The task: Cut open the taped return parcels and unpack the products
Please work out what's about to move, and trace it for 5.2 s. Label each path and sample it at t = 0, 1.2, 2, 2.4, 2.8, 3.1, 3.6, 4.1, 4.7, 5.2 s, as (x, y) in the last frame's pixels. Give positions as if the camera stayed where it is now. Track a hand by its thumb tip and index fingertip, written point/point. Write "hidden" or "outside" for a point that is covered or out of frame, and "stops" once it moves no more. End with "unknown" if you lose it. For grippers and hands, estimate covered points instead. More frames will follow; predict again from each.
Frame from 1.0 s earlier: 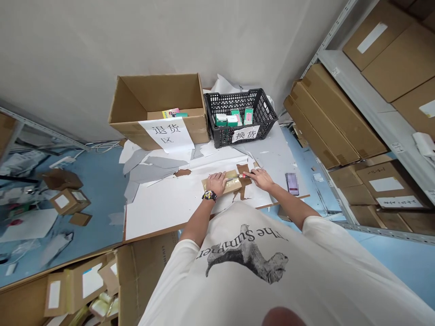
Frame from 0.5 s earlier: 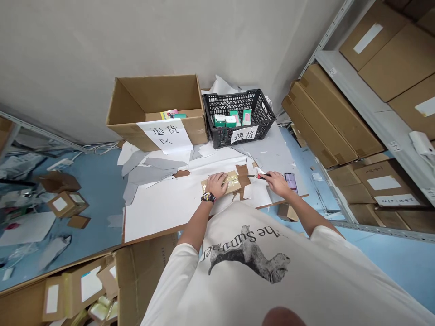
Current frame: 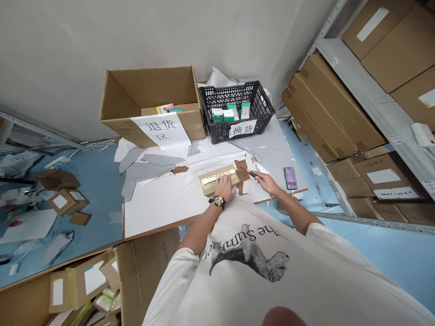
red and black utility knife: (253, 174) (259, 175) (188, 199) (192, 197) (192, 203) (185, 206) (197, 196) (192, 193) (181, 196) (179, 200)
left hand: (236, 186)/(232, 177) (232, 181)/(231, 172) (187, 201)/(188, 198) (192, 197)/(194, 195) (189, 203)/(194, 202) (183, 210)/(185, 205) (197, 201)/(198, 192) (189, 196)/(190, 189) (181, 202)/(177, 198) (200, 189)/(192, 180)
right hand: (256, 177)/(250, 172) (255, 170)/(252, 171) (221, 191)/(217, 184) (218, 189)/(217, 186) (216, 185)/(216, 184) (217, 184)/(213, 174) (215, 179)/(213, 173) (214, 180)/(212, 174) (214, 180)/(212, 175) (229, 182)/(226, 173)

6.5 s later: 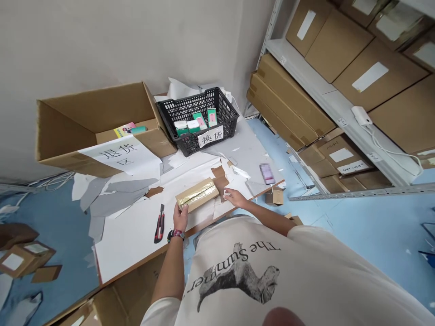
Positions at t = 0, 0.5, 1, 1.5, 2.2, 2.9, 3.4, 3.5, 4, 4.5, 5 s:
long taped cardboard parcel: (197, 195) (181, 198) (177, 199) (177, 197) (184, 194) (203, 201) (195, 199) (194, 199) (187, 203) (188, 200) (189, 199)
left hand: (186, 203)/(183, 197) (190, 206)/(183, 197) (183, 203)/(185, 197) (186, 201)/(184, 195) (180, 185)/(179, 183) (203, 200)/(201, 199) (200, 202)/(198, 198) (200, 202)/(199, 198) (186, 204)/(189, 205) (190, 207)/(198, 201) (193, 208)/(195, 192)
right hand: (223, 196)/(221, 188) (211, 190)/(214, 183) (214, 192)/(217, 187) unknown

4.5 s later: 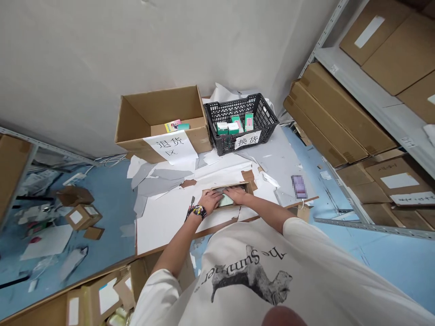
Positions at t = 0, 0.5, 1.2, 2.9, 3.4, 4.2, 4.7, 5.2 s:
long taped cardboard parcel: (226, 197) (227, 195) (217, 200) stops
left hand: (217, 204)/(225, 200) (220, 206)/(223, 190) (227, 201)/(221, 185) (233, 211)/(224, 193) (234, 209)/(228, 198) (233, 207)/(226, 192) (227, 206)/(223, 201) (229, 206)/(224, 196)
right hand: (234, 204)/(224, 195) (231, 203)/(222, 193) (232, 200)/(227, 186) (231, 209)/(226, 192) unknown

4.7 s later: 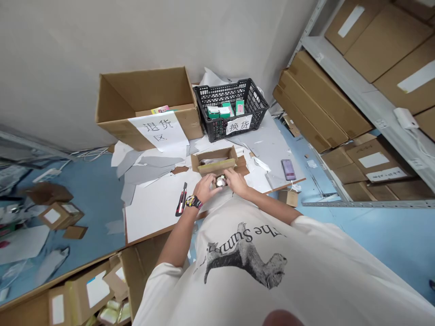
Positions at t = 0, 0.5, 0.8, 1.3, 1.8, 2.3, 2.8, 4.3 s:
light green bottle: hidden hidden hidden (223, 167) (220, 160) (221, 159) (215, 164) (225, 178)
left hand: (221, 187)/(217, 183) (223, 189)/(217, 180) (221, 188)/(216, 178) (225, 187)/(215, 174) (211, 175)/(216, 164) (214, 175)/(215, 160) (224, 182)/(206, 164) (225, 189)/(217, 180)

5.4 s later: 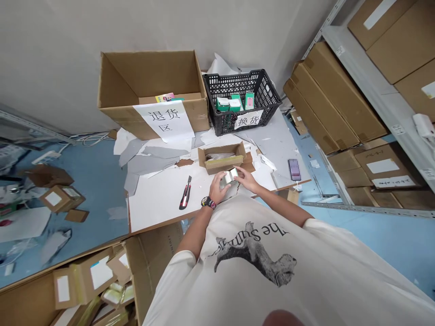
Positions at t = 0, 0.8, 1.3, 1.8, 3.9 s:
long taped cardboard parcel: (222, 157) (222, 157) (222, 157) (247, 117) (417, 247)
green and white product box: (230, 177) (230, 181) (245, 180) (271, 83) hidden
left hand: (229, 184)/(226, 176) (232, 186)/(228, 175) (245, 183)/(244, 170) (257, 150)/(254, 130) (351, 219)/(345, 206)
right hand: (233, 176)/(232, 167) (233, 186)/(231, 176) (250, 183)/(240, 170) (268, 90)/(273, 78) (412, 271)/(403, 263)

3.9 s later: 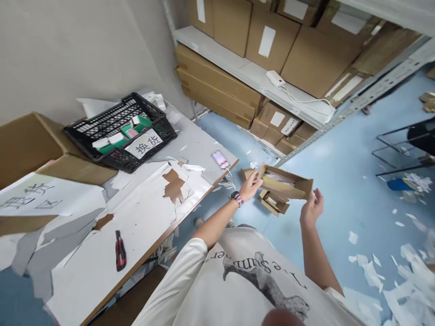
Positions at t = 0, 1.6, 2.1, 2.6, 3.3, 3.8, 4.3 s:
yellow-taped parcel with long white label: hidden outside outside outside outside outside (58, 256)
left hand: (263, 181)/(260, 172) outside unknown
right hand: (313, 194)/(314, 189) outside outside outside outside outside unknown

